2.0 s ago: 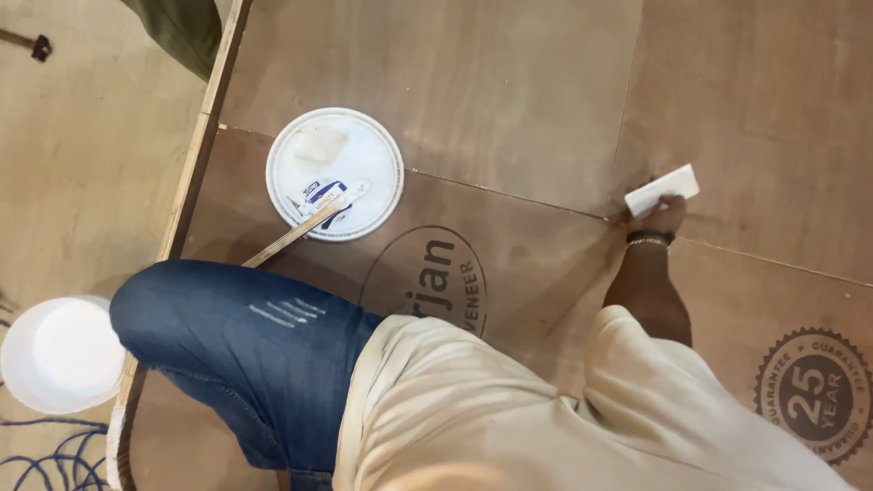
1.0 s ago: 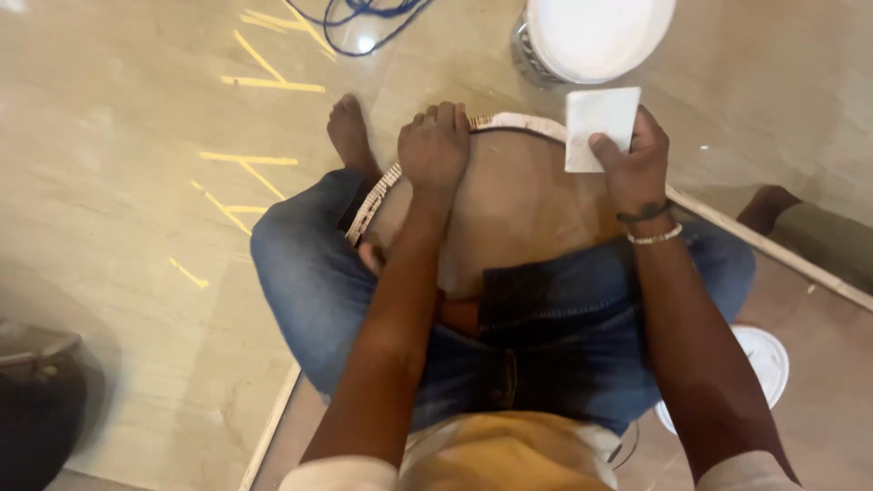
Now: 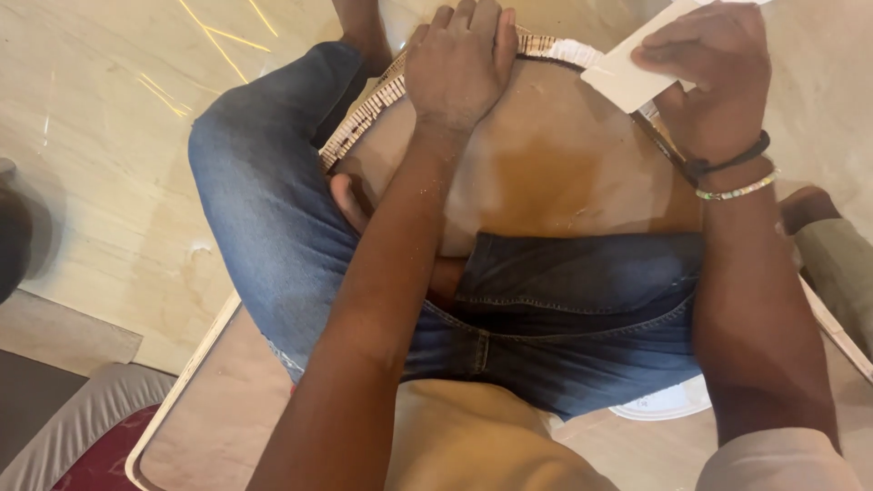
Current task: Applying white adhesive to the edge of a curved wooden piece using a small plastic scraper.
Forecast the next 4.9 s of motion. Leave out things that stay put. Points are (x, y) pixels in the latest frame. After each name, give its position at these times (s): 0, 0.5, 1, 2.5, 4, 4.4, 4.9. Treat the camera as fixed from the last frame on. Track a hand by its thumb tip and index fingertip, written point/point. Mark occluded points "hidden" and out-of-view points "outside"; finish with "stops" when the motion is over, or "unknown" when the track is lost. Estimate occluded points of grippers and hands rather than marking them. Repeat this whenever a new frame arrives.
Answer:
white plastic scraper: (652, 57) (639, 57) (637, 60) (684, 67) (642, 61) (574, 59) (603, 68)
left hand: (508, 13)/(489, 23) (513, 16)/(495, 11) (510, 15)/(486, 30) (512, 16)/(487, 29) (502, 21)/(474, 31) (404, 63)/(403, 74) (419, 41)/(409, 59)
right hand: (666, 78)/(648, 66) (666, 67)/(653, 55) (661, 56)/(660, 47) (698, 66)/(694, 60) (667, 68)/(670, 55) (568, 83)/(573, 57) (599, 92)/(602, 82)

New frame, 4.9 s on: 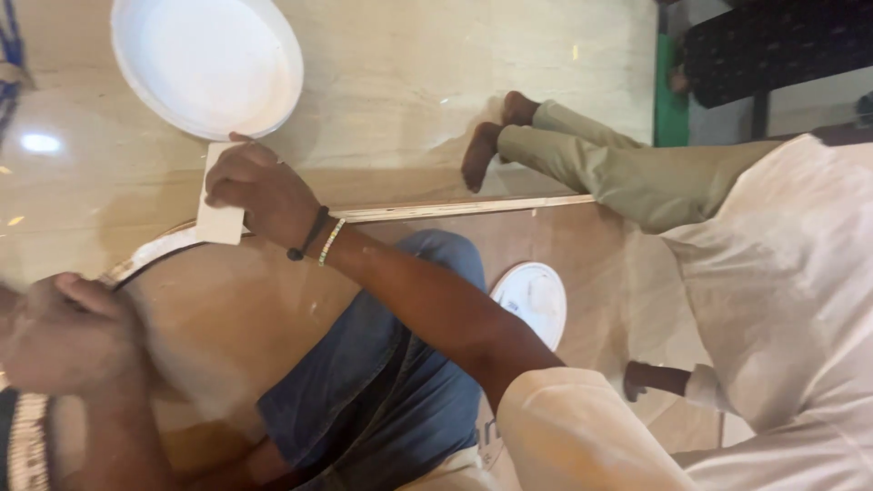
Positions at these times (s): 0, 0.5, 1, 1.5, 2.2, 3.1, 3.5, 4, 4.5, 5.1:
white plastic scraper: (225, 192) (295, 183) (304, 181) (343, 170) (333, 176) (258, 211) (237, 212) (245, 181) (267, 198) (266, 211)
left hand: (68, 290)/(84, 302) (159, 251)/(159, 259) (157, 245)/(159, 254) (153, 243)/(156, 251) (139, 249)/(140, 257) (88, 281)/(90, 302) (86, 287)/(85, 304) (90, 289)/(89, 314) (139, 273)/(106, 290) (146, 270)/(117, 285)
right hand: (244, 204)/(233, 199) (300, 186)/(299, 187) (312, 188)/(313, 189) (350, 179)/(344, 182) (351, 193)/(330, 184) (281, 191)/(258, 172) (286, 194)/(234, 185) (260, 191)/(254, 213) (277, 218)/(276, 219) (269, 232)/(262, 223)

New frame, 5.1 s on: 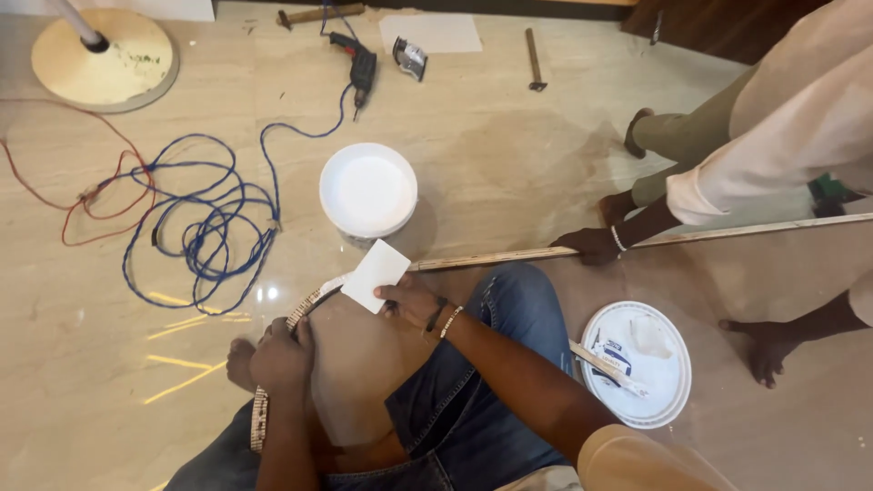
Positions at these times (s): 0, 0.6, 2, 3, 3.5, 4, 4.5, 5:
white plastic scraper: (375, 276) (404, 284) (394, 269) (404, 275) (409, 267) (436, 233) (369, 250) (398, 240)
left hand: (304, 320)/(288, 331) (324, 303)/(307, 311) (323, 301)/(306, 308) (326, 296)/(311, 304) stops
right hand: (376, 290)/(373, 285) (398, 290)/(397, 292) (389, 275)/(389, 274) (396, 281)/(396, 281) (403, 273)/(403, 274) (438, 241)/(438, 238) (366, 247)/(372, 243) (392, 245)/(392, 245)

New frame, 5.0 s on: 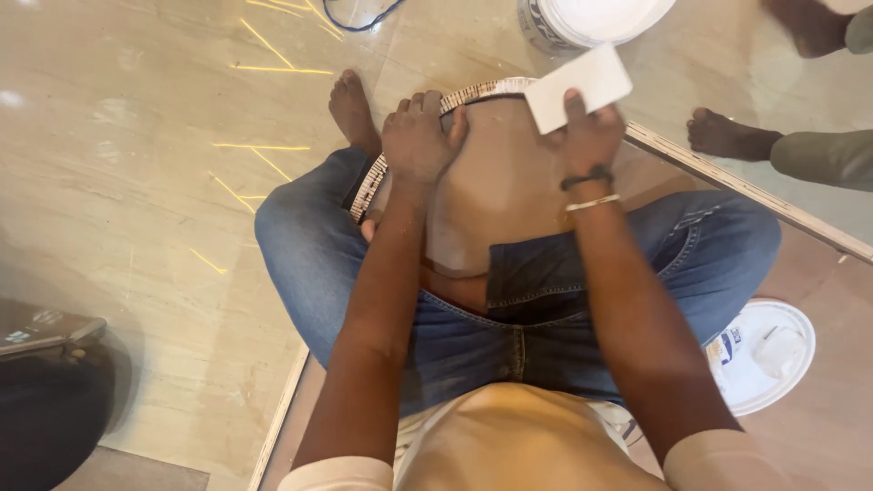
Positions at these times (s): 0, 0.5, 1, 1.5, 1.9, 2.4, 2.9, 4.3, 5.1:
white plastic scraper: (577, 89) (655, 90) (527, 64) (613, 93) (569, 90) (586, 135) (552, 111) (573, 120) (622, 40)
left hand: (459, 108)/(437, 104) (460, 107)/(437, 104) (460, 103)/(438, 93) (457, 104)/(435, 96) (459, 102)/(436, 99) (462, 103)/(437, 102) (462, 108)/(440, 99) (466, 106)/(444, 99) (469, 101)/(447, 88)
right hand: (567, 92)/(564, 90) (648, 101)/(652, 83) (551, 56)/(540, 51) (604, 104)/(618, 85) (574, 101)/(572, 73) (576, 144)/(576, 122) (556, 113)/(557, 108) (573, 129)/(581, 119) (632, 35)/(630, 18)

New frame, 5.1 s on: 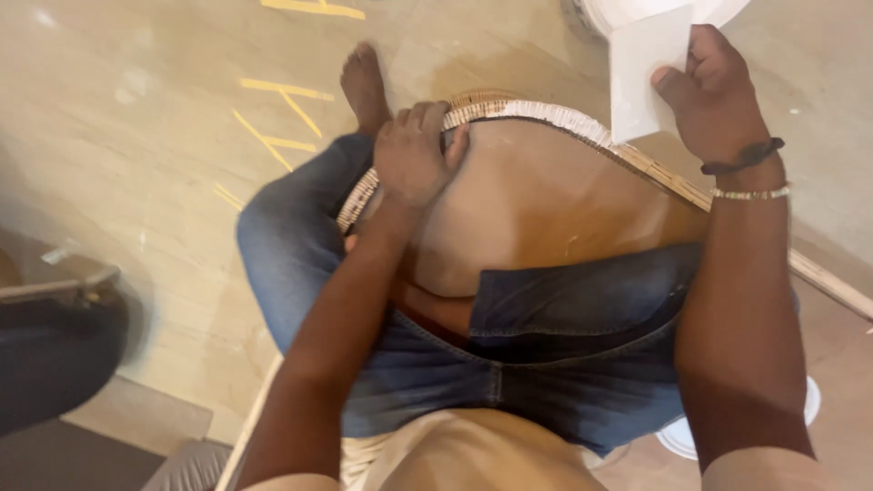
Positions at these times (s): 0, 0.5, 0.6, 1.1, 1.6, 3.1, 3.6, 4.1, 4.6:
white plastic scraper: (649, 74) (609, 100) (621, 97) (575, 82) (576, 111) (596, 131) (585, 94) (625, 81) (577, 120)
left hand: (464, 124)/(442, 105) (480, 121)/(464, 89) (480, 125)/(463, 93) (483, 121)/(471, 88) (481, 123)/(468, 92) stops
right hand: (662, 70)/(664, 48) (610, 94)/(623, 86) (618, 86)/(635, 84) (615, 82)/(589, 71) (616, 102)/(596, 94) (629, 123)/(613, 112) (602, 85)/(603, 74) (641, 81)/(648, 80) (597, 138)/(596, 127)

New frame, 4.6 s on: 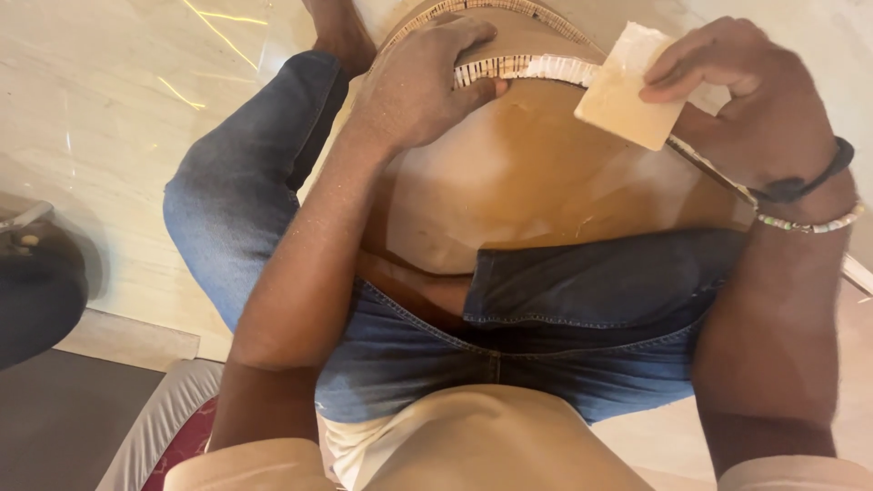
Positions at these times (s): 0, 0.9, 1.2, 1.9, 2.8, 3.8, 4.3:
white plastic scraper: (636, 86) (740, 50) (675, 60) (628, 70) (635, 58) (679, 65) (755, 30)
right hand: (657, 113)/(662, 102) (775, 48)/(784, 39) (698, 39)/(742, 74) (661, 58)/(707, 93) (661, 49)/(687, 81) (676, 48)/(708, 77) (860, 52)/(845, 54)

